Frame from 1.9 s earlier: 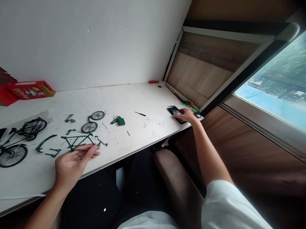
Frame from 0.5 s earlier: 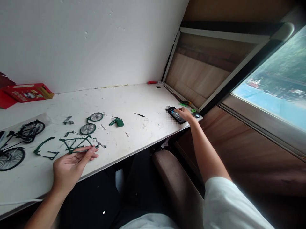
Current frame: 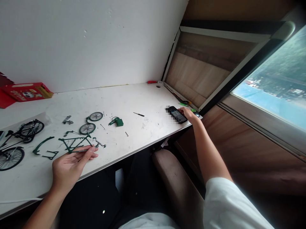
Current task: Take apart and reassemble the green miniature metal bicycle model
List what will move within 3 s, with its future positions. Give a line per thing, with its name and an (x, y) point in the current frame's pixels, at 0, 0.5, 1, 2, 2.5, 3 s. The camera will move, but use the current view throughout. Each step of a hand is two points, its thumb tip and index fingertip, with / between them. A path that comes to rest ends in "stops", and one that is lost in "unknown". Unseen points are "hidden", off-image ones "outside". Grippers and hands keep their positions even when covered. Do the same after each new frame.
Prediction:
round dark gray earbud case: (197, 115) (197, 115) (197, 115) (197, 114) (150, 133) (122, 207)
left hand: (95, 148)/(93, 148) (95, 148)/(93, 148) (96, 148)/(93, 146) (88, 147)/(85, 150) (106, 153)/(107, 150) (129, 207)/(128, 202)
right hand: (176, 109)/(176, 108) (176, 110)/(177, 109) (170, 115)/(177, 110) (194, 114)/(194, 112) (151, 137)/(155, 122) (121, 212)/(116, 204)

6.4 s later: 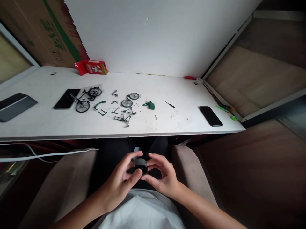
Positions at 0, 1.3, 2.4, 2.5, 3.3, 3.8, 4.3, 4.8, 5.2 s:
round dark gray earbud case: (140, 166) (140, 164) (141, 164) (141, 165) (142, 165) (141, 164) (141, 163) (147, 168) (223, 117)
left hand: (140, 168)/(142, 155) (138, 156)/(144, 158) (142, 163)/(145, 159) (143, 163)/(146, 159) (140, 160)/(145, 158) (141, 160)/(143, 158) (140, 160)/(143, 157) (147, 167)/(149, 157) (139, 181)/(145, 176)
right hand: (142, 178)/(149, 153) (155, 196)/(150, 184) (144, 168)/(147, 171) (145, 167)/(148, 165) (146, 164)/(142, 159) (141, 169)/(143, 167) (142, 169)/(144, 166) (145, 174)/(141, 160) (216, 117)/(222, 114)

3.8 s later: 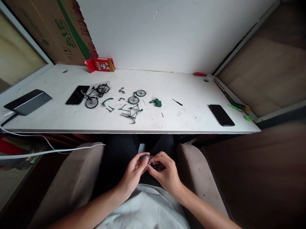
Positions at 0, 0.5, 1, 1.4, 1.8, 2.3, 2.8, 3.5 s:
round dark gray earbud case: (147, 160) (147, 160) (154, 165) (243, 114) (238, 115) (240, 113) hidden hidden
left hand: (148, 157)/(150, 154) (146, 156)/(149, 154) (154, 164)/(156, 154) (145, 177)/(151, 172) (125, 135)/(127, 132) (130, 118)/(133, 116) (131, 118)/(133, 116) (128, 118)/(131, 115)
right hand: (148, 165)/(149, 164) (148, 165)/(150, 162) (151, 170)/(148, 156) (229, 116)/(236, 113) (236, 114)/(241, 114) (230, 111)/(231, 113) (213, 113)/(225, 112) (224, 112)/(227, 111)

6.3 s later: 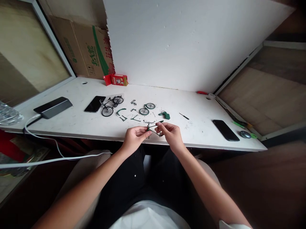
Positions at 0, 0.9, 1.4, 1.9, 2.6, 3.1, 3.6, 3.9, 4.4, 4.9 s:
green miniature bicycle frame: (154, 129) (151, 125) (149, 117) (147, 117) (146, 120) stops
left hand: (152, 131)/(149, 129) (150, 131)/(146, 128) (148, 123)/(147, 121) (148, 123)/(147, 123) (145, 121)/(148, 124) (151, 127)/(148, 129) (149, 127)/(146, 129) (147, 124)/(147, 129) (147, 123)/(147, 124) (143, 122)/(147, 125)
right hand: (158, 122)/(156, 129) (156, 122)/(155, 131) (153, 116)/(152, 123) (152, 117)/(153, 121) (150, 121)/(151, 123) (149, 123)/(151, 123) (148, 123)/(152, 126) (149, 122)/(151, 126) (153, 120)/(158, 116) (153, 118)/(152, 126)

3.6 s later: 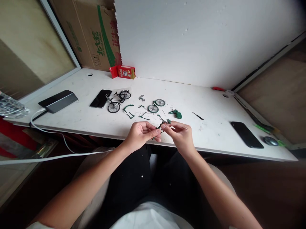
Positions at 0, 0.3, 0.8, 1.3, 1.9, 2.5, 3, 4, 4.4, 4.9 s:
green miniature bicycle frame: (162, 127) (161, 126) (162, 123) (161, 125) (161, 126) (159, 125) (156, 111) (158, 114) (158, 113) (161, 114)
left hand: (162, 131)/(156, 131) (159, 126)/(158, 131) (159, 126)/(158, 126) (154, 123)/(158, 126) (158, 127)/(159, 129) (156, 123)/(158, 128) (153, 109)/(153, 112) (155, 117)/(153, 113) (156, 113)/(155, 115) (156, 115)/(156, 114)
right hand: (161, 125)/(163, 129) (161, 125)/(163, 128) (165, 121)/(171, 117) (166, 119)/(163, 127) (165, 120)/(163, 127) (164, 121)/(162, 128) (159, 107)/(158, 115) (159, 111)/(162, 118) (161, 110)/(163, 117) (160, 114)/(164, 107)

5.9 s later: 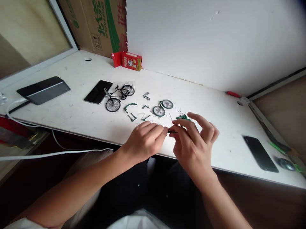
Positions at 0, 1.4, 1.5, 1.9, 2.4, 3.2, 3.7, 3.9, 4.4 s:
green miniature bicycle frame: (170, 132) (166, 124) (169, 124) (170, 125) (172, 129) (173, 132) (179, 138) (174, 142) (172, 135)
left hand: (164, 130)/(165, 135) (161, 118)/(163, 118) (162, 116)/(162, 117) (166, 123)/(163, 122) (171, 126)/(169, 129) (172, 129)/(170, 131) (173, 129)/(170, 134) (173, 127)/(172, 131) (173, 134)/(171, 132)
right hand: (176, 131)/(168, 130) (175, 126)/(174, 103) (169, 130)/(174, 104) (169, 131)/(177, 113) (177, 127)/(173, 124) (173, 130)/(174, 129) (187, 132)/(179, 125) (183, 132)/(175, 128) (187, 131)/(183, 121)

